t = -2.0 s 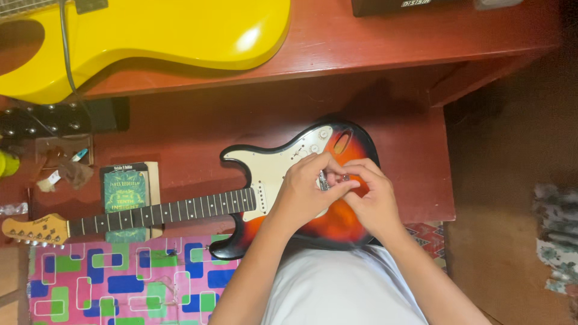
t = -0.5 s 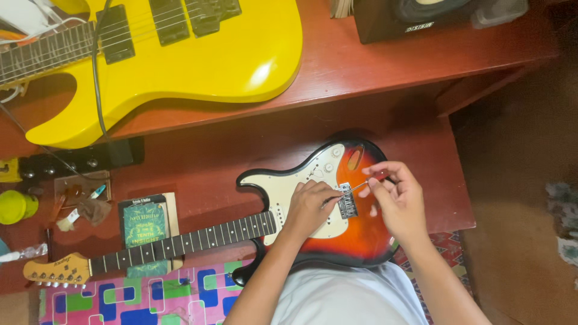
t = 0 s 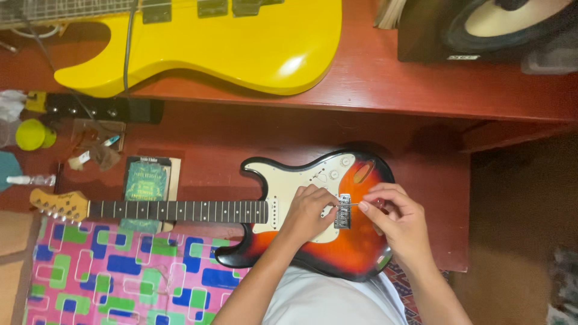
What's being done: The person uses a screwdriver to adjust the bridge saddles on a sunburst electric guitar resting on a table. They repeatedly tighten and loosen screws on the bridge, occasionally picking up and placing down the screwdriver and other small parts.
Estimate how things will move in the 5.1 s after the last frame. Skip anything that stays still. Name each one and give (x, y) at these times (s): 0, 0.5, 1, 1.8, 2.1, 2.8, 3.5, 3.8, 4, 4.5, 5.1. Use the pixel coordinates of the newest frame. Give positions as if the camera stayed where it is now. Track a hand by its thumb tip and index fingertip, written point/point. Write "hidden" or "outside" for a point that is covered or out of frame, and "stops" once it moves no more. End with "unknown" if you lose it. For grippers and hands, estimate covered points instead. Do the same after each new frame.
red-handled screwdriver: (366, 205) (367, 200) (365, 195) (314, 209) (211, 206) (167, 201) (166, 154) (165, 154) (170, 153) (181, 154) (173, 153)
left hand: (336, 209)/(338, 207) (336, 210)/(338, 206) (338, 209)/(336, 207) (272, 200)/(268, 197) (127, 155)/(136, 150) (136, 160)/(140, 159) (148, 161)/(153, 161) (142, 160)/(152, 159) (145, 162)/(155, 162) (150, 160)/(156, 160) (132, 155)/(139, 153)
right hand: (362, 206)/(368, 195) (372, 201)/(377, 184) (366, 197)/(362, 187) (328, 208)/(340, 195) (212, 209)/(218, 193) (166, 203)/(172, 188) (151, 159)/(149, 158) (146, 163)/(146, 162) (151, 165)/(150, 164) (160, 168)/(160, 165) (147, 158)/(145, 156)

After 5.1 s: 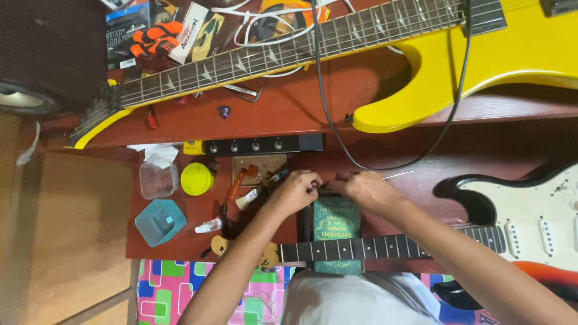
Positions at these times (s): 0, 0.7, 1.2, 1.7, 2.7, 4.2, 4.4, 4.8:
red-handled screwdriver: (370, 181) (364, 172) (357, 181) (358, 184) (338, 185) (172, 203) (190, 231) (198, 231)
clear plastic container: (159, 179) (159, 179) (159, 179) (159, 179) (159, 179) (156, 183) (162, 181) (136, 203)
teal plastic container: (161, 222) (161, 222) (161, 222) (161, 222) (161, 222) (161, 222) (167, 222) (180, 210)
left hand: (313, 188)/(320, 185) (315, 193)/(318, 190) (321, 193)/(324, 193) (318, 190)/(322, 191) (300, 197)/(301, 192) (139, 180)/(133, 169) (137, 183)/(138, 175) (114, 211)/(114, 198)
right hand: (340, 191)/(333, 189) (345, 196)/(355, 197) (337, 201)/(330, 197) (334, 199)/(332, 197) (325, 198)/(331, 188) (142, 198)/(151, 193) (164, 251)/(160, 234) (179, 230)/(177, 233)

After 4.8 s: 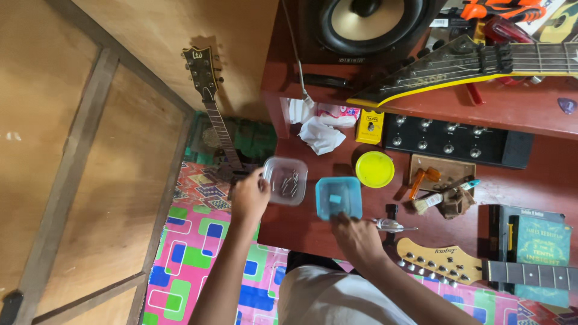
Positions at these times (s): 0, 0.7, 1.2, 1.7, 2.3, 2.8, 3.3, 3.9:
red-handled screwdriver: (376, 227) (514, 296) outside outside outside outside outside outside
clear plastic container: (284, 181) (323, 221) stops
teal plastic container: (339, 199) (330, 174) stops
left hand: (266, 184)/(266, 170) (311, 222)/(297, 207) outside outside outside outside outside outside
right hand: (343, 222)/(339, 224) (363, 236)/(347, 214) outside outside outside outside outside outside

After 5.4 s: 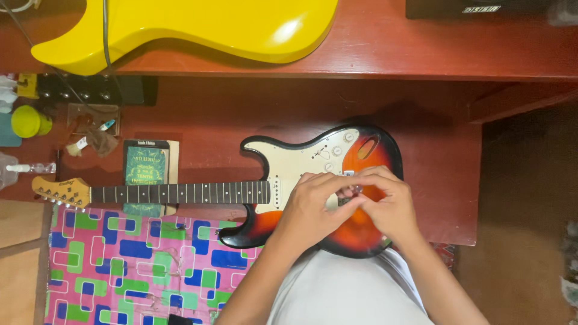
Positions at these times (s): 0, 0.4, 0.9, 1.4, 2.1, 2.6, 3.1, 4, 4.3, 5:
red-handled screwdriver: (353, 190) (350, 185) (352, 185) (354, 190) (356, 190) (360, 191) (354, 191) (352, 191) (344, 194) (349, 177)
left hand: (361, 201)/(357, 178) (362, 192)/(358, 170) (363, 194)/(353, 187) (365, 200)/(358, 189) (371, 194)/(358, 180) (370, 198)/(371, 182) (363, 198)/(367, 189) (364, 202)/(367, 184) (359, 201)/(347, 193) (359, 184)/(359, 174)
right hand: (350, 197)/(352, 188) (355, 195)/(351, 178) (352, 195)/(351, 179) (356, 198)/(355, 179) (352, 195)/(352, 184) (357, 196)/(356, 185) (359, 195)/(359, 186) (354, 198)/(362, 187) (340, 202)/(344, 184) (349, 182)/(349, 174)

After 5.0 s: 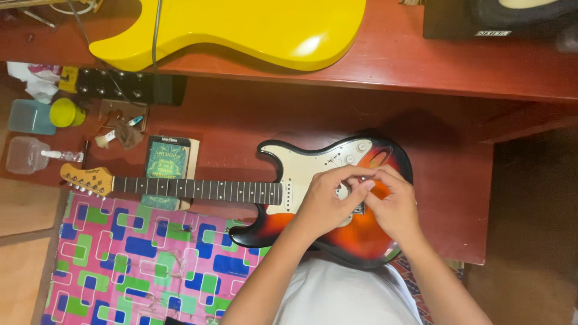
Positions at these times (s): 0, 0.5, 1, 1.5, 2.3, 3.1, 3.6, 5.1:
red-handled screwdriver: (360, 181) (361, 177) (358, 176) (363, 189) (375, 194) (373, 187) (378, 191) (385, 186)
left hand: (370, 187)/(371, 178) (366, 181)/(368, 173) (369, 182)/(364, 176) (375, 196)/(362, 187) (383, 204)/(374, 194) (376, 193)/(382, 184) (382, 197)/(386, 188) (349, 199)/(352, 194)
right hand: (359, 188)/(360, 180) (358, 186)/(361, 176) (362, 195)/(366, 165) (361, 207)/(362, 183) (364, 202)/(369, 189) (367, 199)/(379, 179) (374, 204)/(374, 183) (376, 189)/(375, 181)

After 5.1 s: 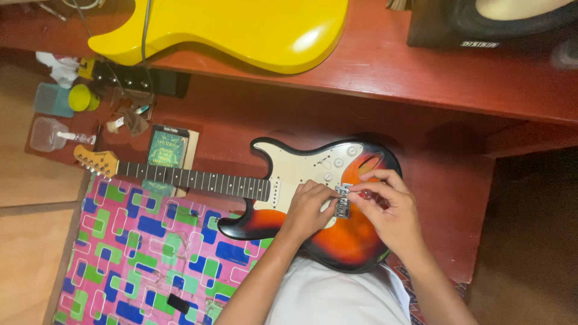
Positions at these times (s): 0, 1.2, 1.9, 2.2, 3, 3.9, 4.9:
red-handled screwdriver: (363, 194) (341, 200) (347, 215) (347, 215) (344, 216) (343, 217) (338, 205)
left hand: (334, 202)/(337, 198) (329, 197)/(331, 194) (328, 202)/(330, 199) (325, 195)/(331, 196) (317, 195)/(326, 199) (328, 204)/(331, 203) (341, 218)/(344, 204)
right hand: (354, 196)/(354, 188) (339, 197)/(347, 186) (350, 211)/(346, 214) (351, 213)/(348, 214) (344, 216)/(342, 217) (343, 215)/(342, 216) (341, 208)/(347, 203)

